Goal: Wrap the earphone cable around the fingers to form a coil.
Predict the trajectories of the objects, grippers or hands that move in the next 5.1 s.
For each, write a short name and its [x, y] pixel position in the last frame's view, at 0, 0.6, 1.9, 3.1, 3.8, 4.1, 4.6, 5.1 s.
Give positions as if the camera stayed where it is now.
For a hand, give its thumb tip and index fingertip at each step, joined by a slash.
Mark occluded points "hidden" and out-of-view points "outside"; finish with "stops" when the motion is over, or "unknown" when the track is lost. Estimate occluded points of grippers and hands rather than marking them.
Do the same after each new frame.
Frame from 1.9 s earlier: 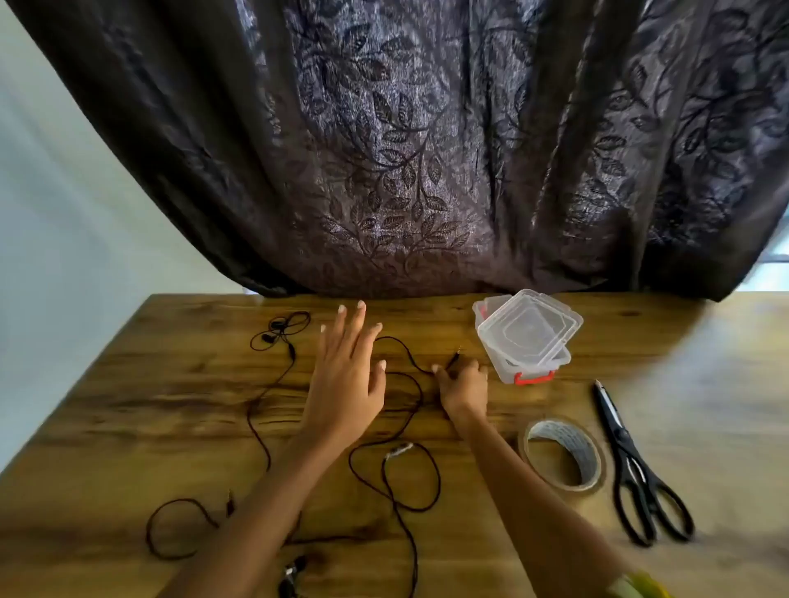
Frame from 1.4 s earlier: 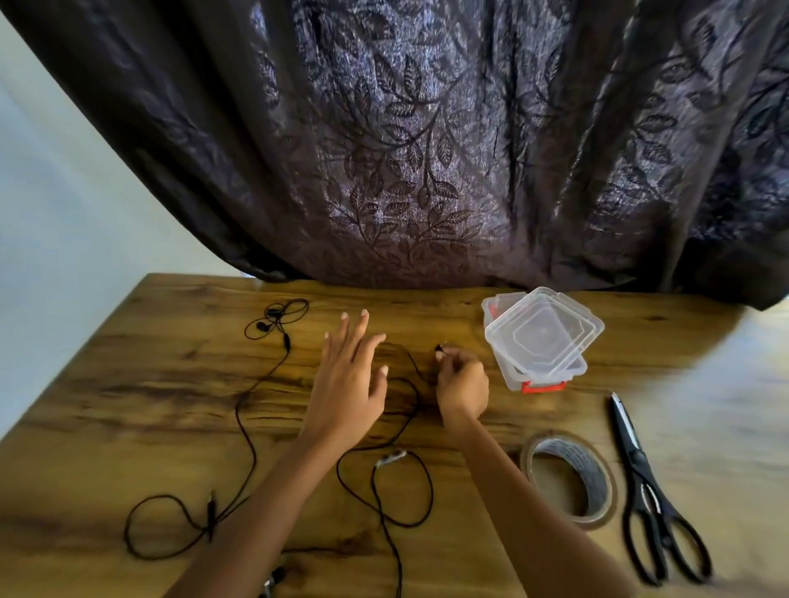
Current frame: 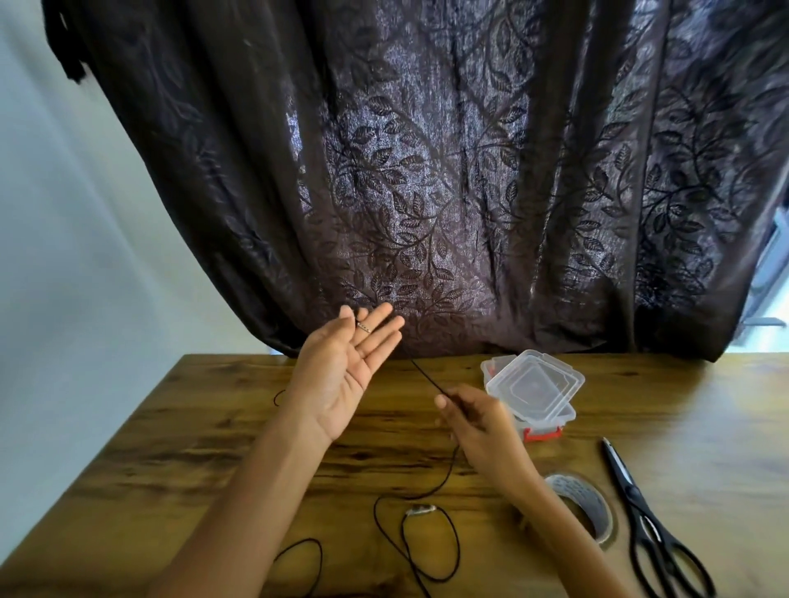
black earphones with silver remote: [432, 475] [414, 473] [360, 349] [371, 362] [412, 371] [405, 357] [371, 344] [389, 345]
left hand: [354, 307]/[378, 311] [343, 323]/[363, 335] [336, 293]/[360, 312] [350, 307]/[367, 321] [391, 324]/[427, 342] [377, 303]/[422, 331] [350, 296]/[370, 294] [404, 333]/[400, 304]
right hand: [435, 399]/[427, 407] [422, 394]/[410, 387] [429, 422]/[431, 390] [421, 444]/[398, 419] [403, 318]/[403, 315] [429, 316]/[423, 326] [433, 422]/[420, 415] [442, 393]/[417, 391]

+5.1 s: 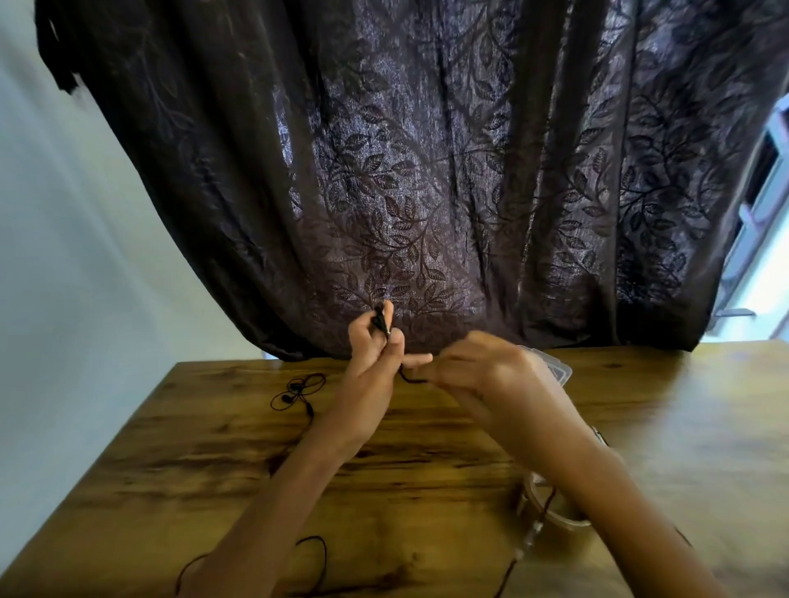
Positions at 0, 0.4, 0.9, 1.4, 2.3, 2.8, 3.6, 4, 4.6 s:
black earphones with silver remote: [388, 339] [419, 314] [449, 215] [387, 166] [435, 207] [448, 200] [378, 205] [412, 233] [440, 216]
left hand: [403, 328]/[398, 301] [408, 283]/[432, 285] [437, 169]/[487, 184] [330, 94]/[390, 116] [407, 134]/[474, 167] [431, 171]/[475, 165] [389, 240]/[392, 169] [417, 279]/[418, 184] [433, 217]/[471, 201]
right hand: [441, 382]/[417, 382] [410, 300]/[419, 287] [453, 160]/[478, 178] [477, 251]/[459, 262] [447, 158]/[426, 137] [460, 150]/[455, 160] [469, 336]/[430, 296] [458, 238]/[414, 228] [462, 181]/[462, 181]

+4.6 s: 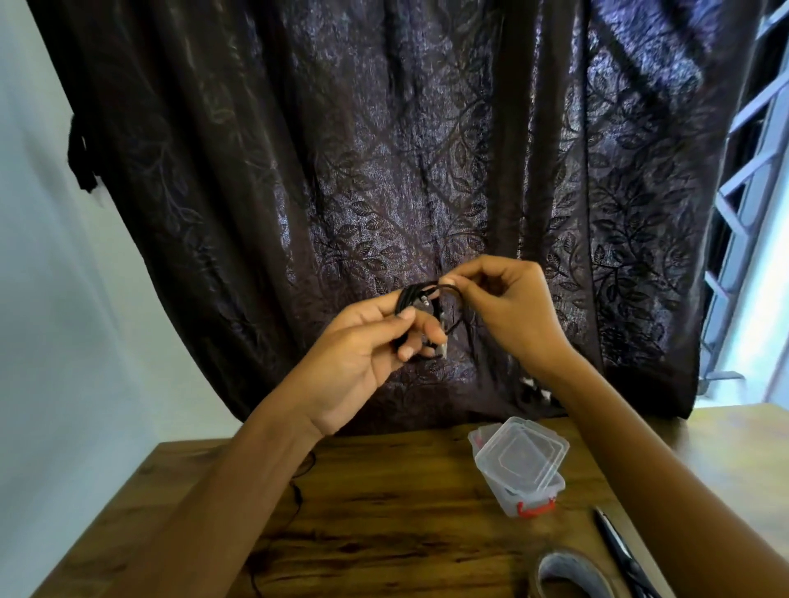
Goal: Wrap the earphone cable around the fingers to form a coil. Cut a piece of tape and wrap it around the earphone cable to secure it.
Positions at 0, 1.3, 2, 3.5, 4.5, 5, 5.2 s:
black earphones with silver remote: [423, 311] [381, 317] [456, 373] outside outside outside outside
roll of brown tape: [571, 578] [571, 578] [571, 578] [571, 578] [571, 578] [571, 578] [570, 595]
left hand: [416, 314]/[450, 298] [387, 317]/[396, 275] [435, 336]/[470, 361] [424, 586]/outside [419, 582]/[412, 577] [438, 555]/[441, 551] [441, 561]/[449, 558]
right hand: [442, 277]/[442, 279] [416, 400]/[404, 360] [428, 342]/[430, 330] [429, 581]/[431, 569] [437, 576]/[445, 566] [509, 592]/[517, 554] outside/[548, 589]

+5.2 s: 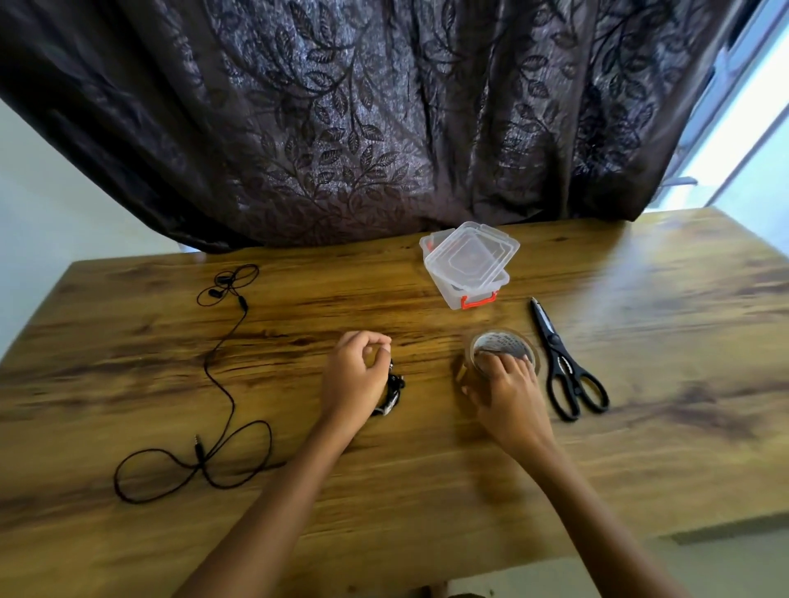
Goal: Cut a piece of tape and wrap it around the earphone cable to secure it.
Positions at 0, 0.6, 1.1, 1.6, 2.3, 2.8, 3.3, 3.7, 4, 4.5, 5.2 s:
roll of brown tape: [499, 359] [467, 340] [440, 330] [428, 331] [437, 344] [431, 346] [428, 350] [419, 349] [417, 344] [432, 353] [401, 340]
black scissors: [561, 361] [561, 361] [561, 361] [561, 361] [561, 361] [561, 361] [561, 361] [561, 361] [561, 361] [567, 361] [532, 296]
left hand: [384, 344]/[392, 340] [427, 333]/[426, 307] [437, 333]/[437, 279] [427, 329]/[432, 283] [431, 321]/[440, 294] [432, 314]/[437, 289] [419, 271]/[429, 269] [410, 268]/[422, 278] [406, 261]/[417, 273] [411, 274]/[424, 280] [382, 259]/[394, 263]
right hand: [469, 387]/[480, 358] [468, 349]/[466, 335] [436, 340]/[467, 289] [441, 328]/[435, 311] [443, 292]/[445, 294] [440, 282]/[441, 286] [435, 277]/[436, 275] [484, 232]/[462, 259] [526, 324]/[526, 341] [567, 393]/[582, 392] [525, 348]/[525, 316]

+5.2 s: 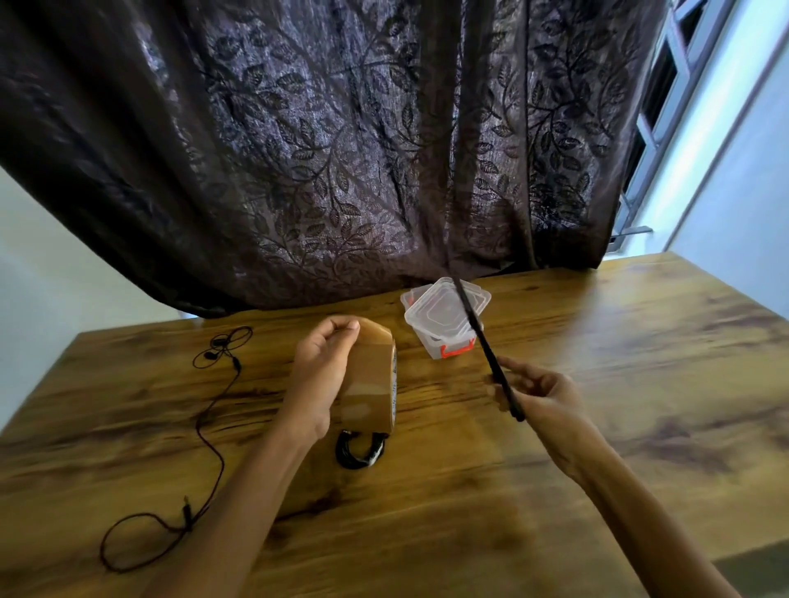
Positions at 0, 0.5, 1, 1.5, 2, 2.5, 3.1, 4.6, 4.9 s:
roll of brown tape: [367, 387] [314, 323] [322, 309] [327, 313] [327, 317] [327, 320] [321, 326] [379, 360] [386, 367]
black scissors: [483, 343] [431, 306] [423, 261] [401, 251] [394, 256] [397, 268] [382, 278] [534, 391] [536, 400]
left hand: [354, 317]/[365, 320] [301, 252]/[316, 251] [316, 232]/[330, 233] [327, 234]/[342, 235] [323, 240]/[337, 239] [320, 245]/[335, 247] [307, 242]/[326, 251] [338, 288]/[351, 290] [346, 294]/[362, 297]
right hand: [489, 391]/[489, 361] [453, 357]/[459, 313] [453, 328]/[449, 278] [438, 321]/[434, 270] [434, 321]/[428, 274] [435, 320]/[424, 278] [412, 333]/[421, 291] [536, 410]/[549, 416] [545, 421]/[556, 428]

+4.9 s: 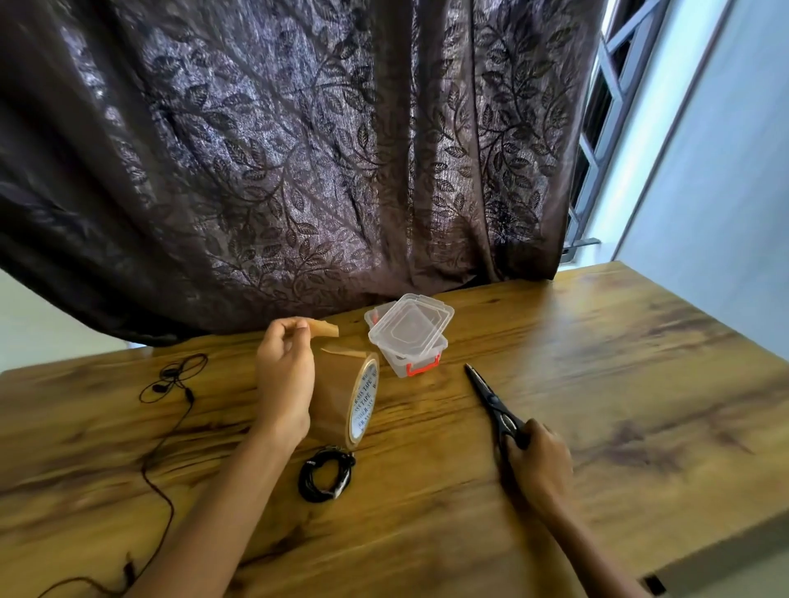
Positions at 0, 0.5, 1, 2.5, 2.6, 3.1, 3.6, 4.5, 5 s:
roll of brown tape: [344, 397] [354, 398] [394, 396] [450, 411] stops
small strip of brown tape: [320, 328] [328, 331] [327, 355] [316, 394] [318, 396] [328, 404] [366, 411] [350, 429] [349, 426]
left hand: [302, 320]/[318, 323] [311, 322]/[328, 325] [306, 345]/[327, 349] [300, 381]/[317, 378] [301, 383]/[318, 379] [315, 399]/[323, 393] [305, 425]/[304, 421] [320, 458]/[318, 459] [320, 461]/[321, 460]
right hand: [510, 435]/[521, 441] [412, 415]/[430, 375] [376, 432]/[410, 362] [345, 392]/[342, 396] [342, 395]/[334, 405] [336, 406]/[333, 406] [374, 416]/[369, 423] [359, 435]/[345, 450] [358, 433]/[347, 446]

